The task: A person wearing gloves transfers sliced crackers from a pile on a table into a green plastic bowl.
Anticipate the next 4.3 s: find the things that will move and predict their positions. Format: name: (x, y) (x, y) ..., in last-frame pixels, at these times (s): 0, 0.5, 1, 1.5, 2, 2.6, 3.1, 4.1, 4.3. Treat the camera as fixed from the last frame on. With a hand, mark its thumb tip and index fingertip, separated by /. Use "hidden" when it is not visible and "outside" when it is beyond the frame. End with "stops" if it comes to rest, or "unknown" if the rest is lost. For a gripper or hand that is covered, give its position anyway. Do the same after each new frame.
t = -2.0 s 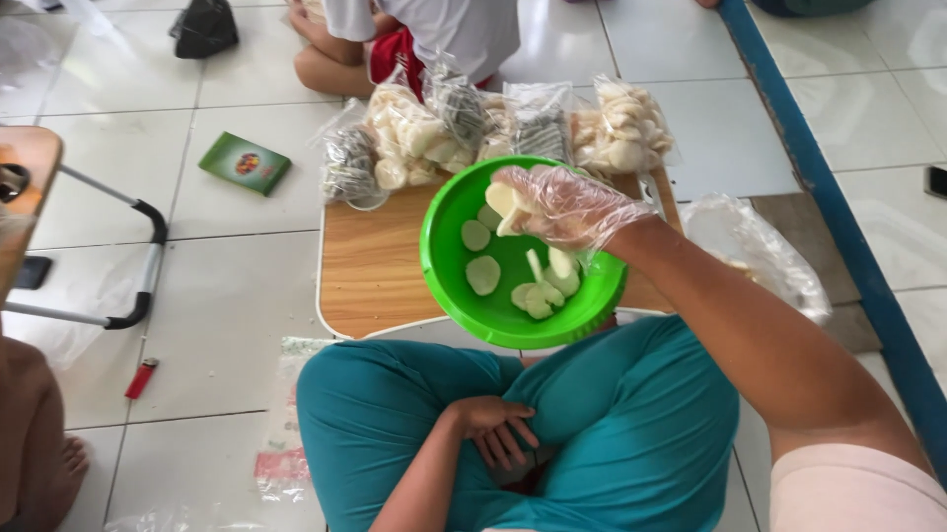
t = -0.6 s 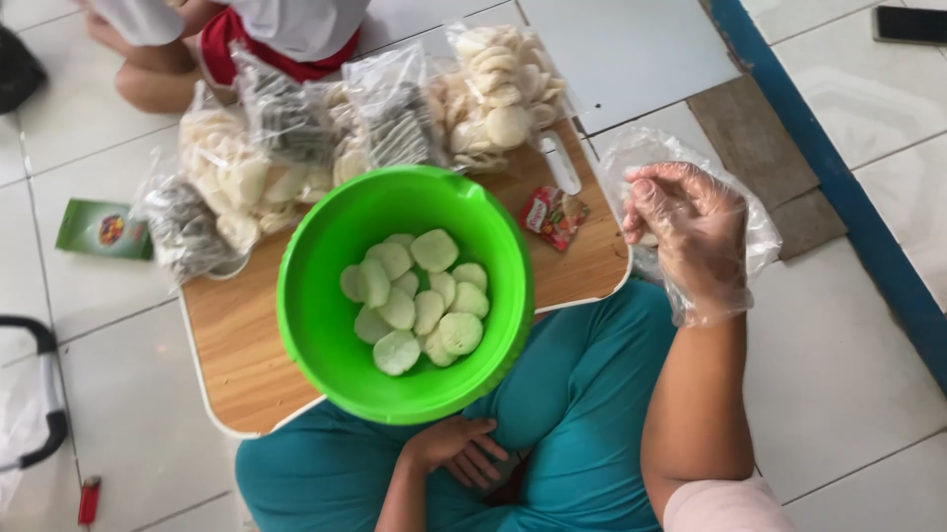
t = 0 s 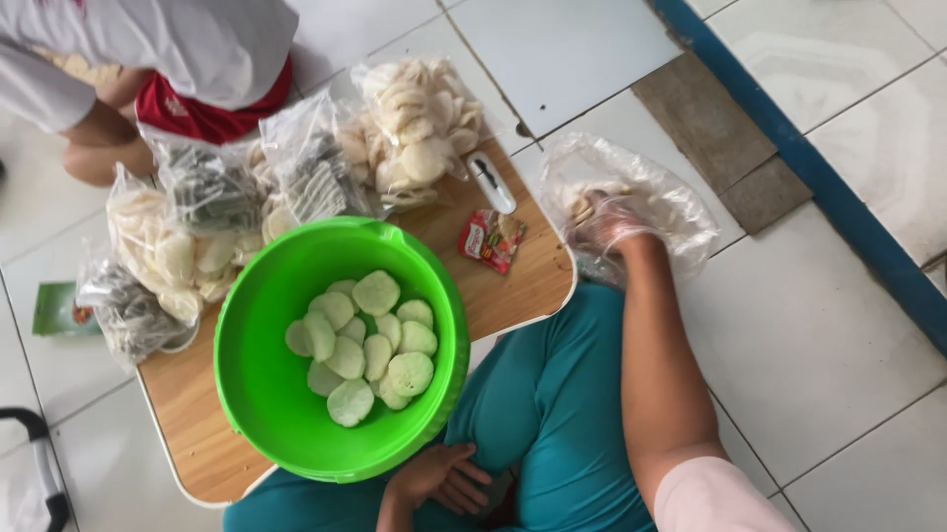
heap of white cracker slices: (363, 346) (363, 346) (363, 346) (363, 346) (363, 346) (363, 346) (359, 361) (291, 404) (286, 402)
left hand: (473, 446)/(486, 487) (479, 451)/(496, 487) (480, 456)/(498, 478) (482, 480)/(501, 495) (461, 482)/(477, 507) (457, 476)/(471, 511) (459, 468)/(474, 510) (454, 468)/(472, 502) (458, 465)/(475, 496)
right hand: (574, 241)/(588, 196) (581, 237)/(584, 219) (575, 207)/(591, 198) (606, 209)/(594, 189) (556, 246)/(550, 197) (337, 393)/(314, 349) (338, 375)/(306, 345) (313, 373)/(289, 370) (313, 374)/(318, 352)

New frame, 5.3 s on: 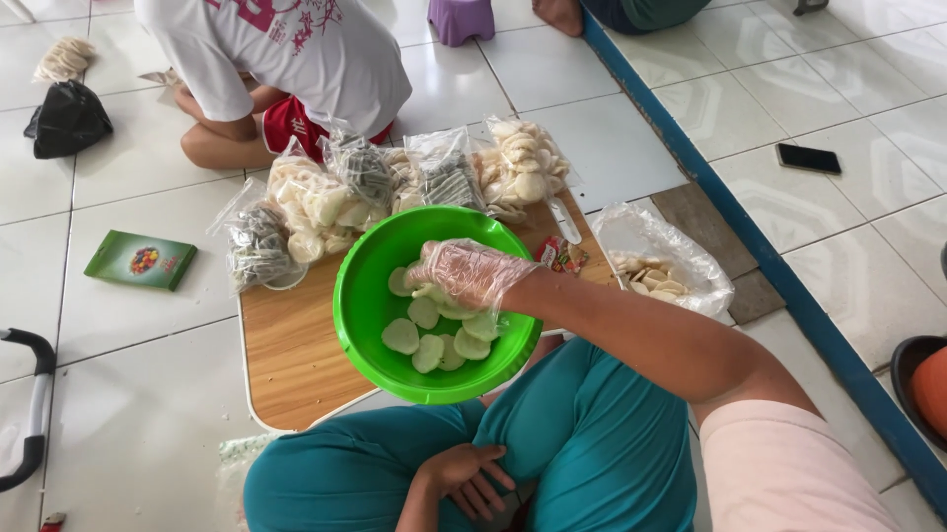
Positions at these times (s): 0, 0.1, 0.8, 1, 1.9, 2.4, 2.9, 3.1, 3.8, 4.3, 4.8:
right hand: (443, 297)/(410, 286) (451, 292)/(412, 285) (674, 222)/(673, 230) (637, 256)/(645, 263) (614, 272)/(618, 264) (618, 261)/(637, 260) (638, 263)/(654, 263) (639, 276)/(641, 263) (557, 254)/(548, 250) (433, 367)/(383, 299) (416, 299)/(399, 285)

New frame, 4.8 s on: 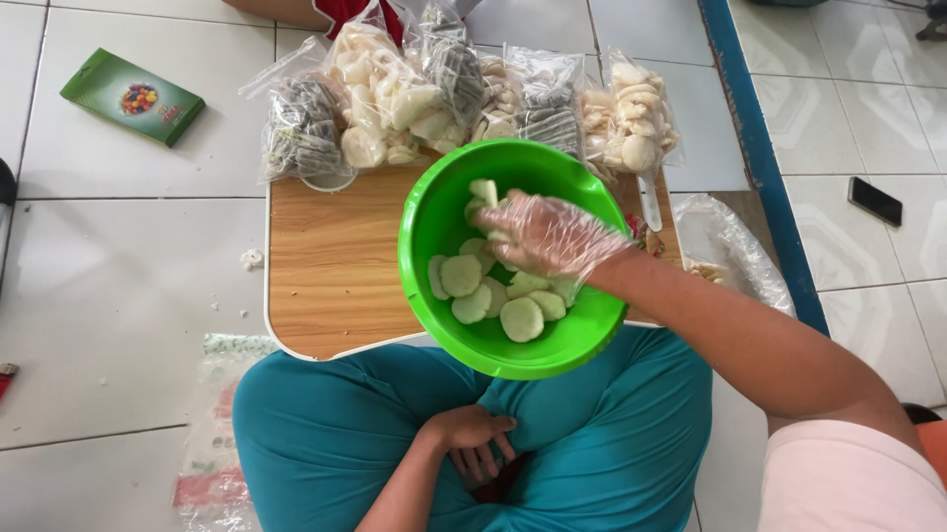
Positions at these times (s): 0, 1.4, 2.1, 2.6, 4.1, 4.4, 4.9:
green plastic bowl: (513, 259) (513, 259) (522, 295) (570, 365) (417, 339) (486, 335) (539, 387)
heap of white cracker slices: (494, 266) (542, 280) (563, 329) (602, 413) (457, 368) (503, 367) (522, 416)
left hand: (510, 422)/(509, 461) (508, 422)/(505, 445) (501, 377)/(433, 324) (514, 459)/(446, 379) (332, 437)/(359, 419) (415, 422)/(407, 357) (458, 450)/(451, 385)
right hand: (495, 247)/(478, 225) (606, 241)/(588, 211) (626, 344)/(639, 284) (669, 379)/(665, 338) (669, 383)/(653, 338) (671, 412)/(692, 373) (532, 398)/(495, 351)

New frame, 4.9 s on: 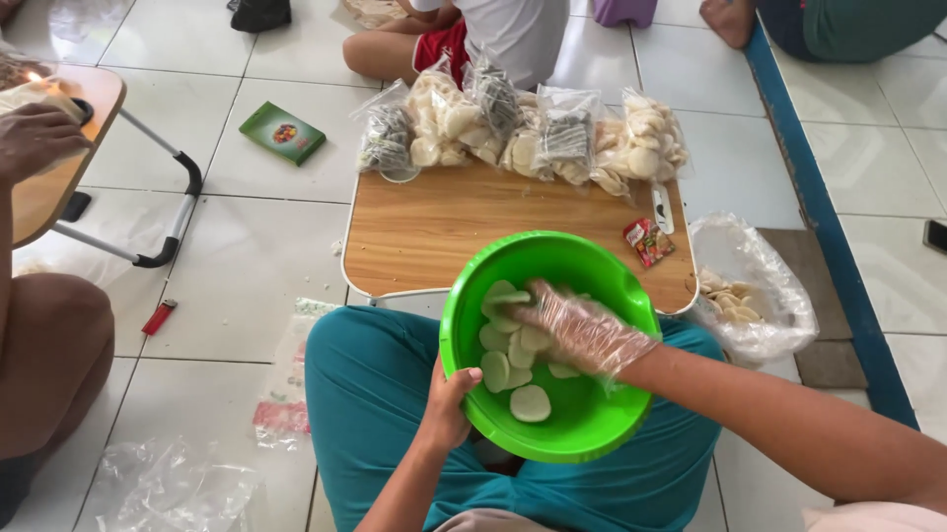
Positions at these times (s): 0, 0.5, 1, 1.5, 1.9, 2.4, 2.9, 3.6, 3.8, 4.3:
green plastic bowl: (549, 346) (549, 351) (542, 354) (536, 355) (551, 358) (514, 364) (506, 378) (510, 389) (503, 393) (502, 376)
heap of white cracker slices: (521, 344) (511, 372) (555, 380) (536, 367) (529, 351) (502, 376) (509, 391) (489, 408) (489, 396) (505, 392)
left hand: (472, 376)/(475, 334) (477, 382)/(479, 334) (458, 384)/(467, 353) (450, 386)/(459, 354) (469, 391)/(475, 352) (442, 393)/(444, 347) (444, 398)/(443, 346) (445, 409)/(448, 354) (444, 410)/(446, 354) (430, 400)/(435, 347)
right hand: (541, 352)/(510, 305) (499, 369)/(483, 306) (541, 357)/(536, 346) (553, 352)/(530, 327) (504, 408)/(476, 346) (527, 401)/(486, 364) (546, 370)/(497, 338) (488, 395)/(463, 352) (500, 433)/(458, 375) (531, 421)/(510, 340)

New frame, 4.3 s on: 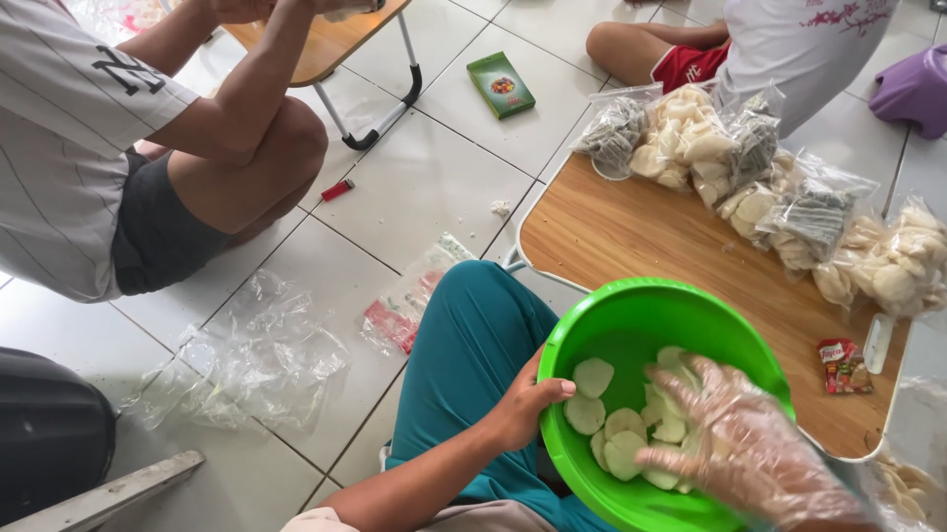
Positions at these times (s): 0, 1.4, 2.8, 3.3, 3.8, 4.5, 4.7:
green plastic bowl: (666, 411) (650, 412) (660, 424) (660, 421) (658, 436) (658, 449) (658, 436)
heap of white cracker slices: (633, 421) (628, 415) (643, 421) (632, 421) (632, 418) (672, 452) (687, 445)
left hand: (565, 387)/(582, 340) (556, 388)/(576, 344) (569, 392)/(585, 355) (564, 394)/(584, 355) (567, 403)/(586, 367) (564, 409)/(581, 391) (563, 402)/(582, 381)
right hand: (635, 462)/(649, 373) (641, 392)/(647, 363) (670, 367)/(639, 389) (651, 466)/(636, 377) (658, 427)/(662, 377) (674, 442)/(659, 424) (700, 431)/(695, 420)

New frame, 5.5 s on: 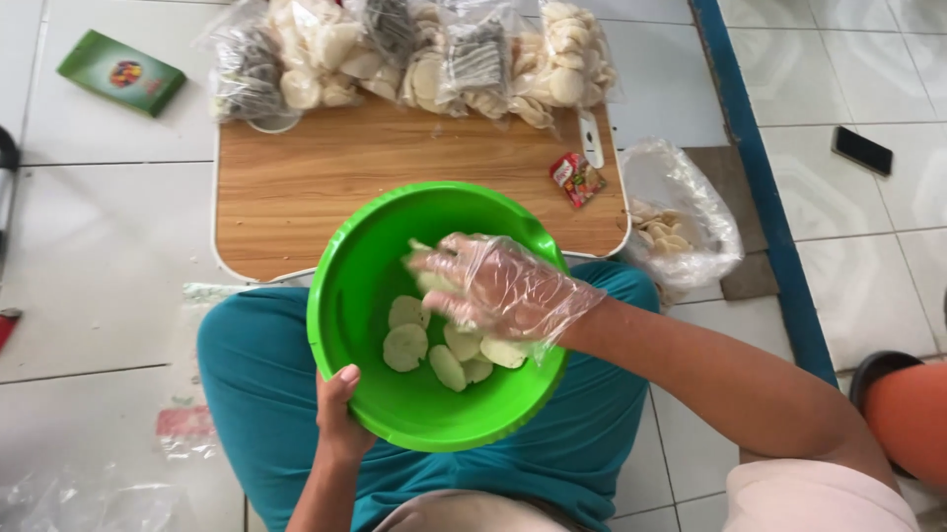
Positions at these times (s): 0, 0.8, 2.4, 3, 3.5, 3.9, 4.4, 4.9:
green plastic bowl: (440, 315) (439, 298) (447, 341) (448, 330) (424, 297) (439, 287) (483, 281) (400, 265)
heap of white cracker slices: (444, 328) (462, 283) (436, 346) (388, 358) (385, 314) (421, 303) (460, 297) (410, 275)
left hand: (350, 374)/(361, 339) (342, 356)/(373, 340) (354, 390)/(365, 341) (368, 374)/(360, 327) (332, 354)/(341, 307) (352, 344)/(343, 295) (399, 329)/(391, 279) (317, 334)/(325, 294)
right hand: (432, 308)/(412, 260) (484, 356)/(452, 295) (473, 302)/(444, 319) (400, 365)/(376, 346) (391, 320)/(361, 258) (424, 271)/(415, 274) (472, 312)/(458, 254) (570, 240)/(576, 214)

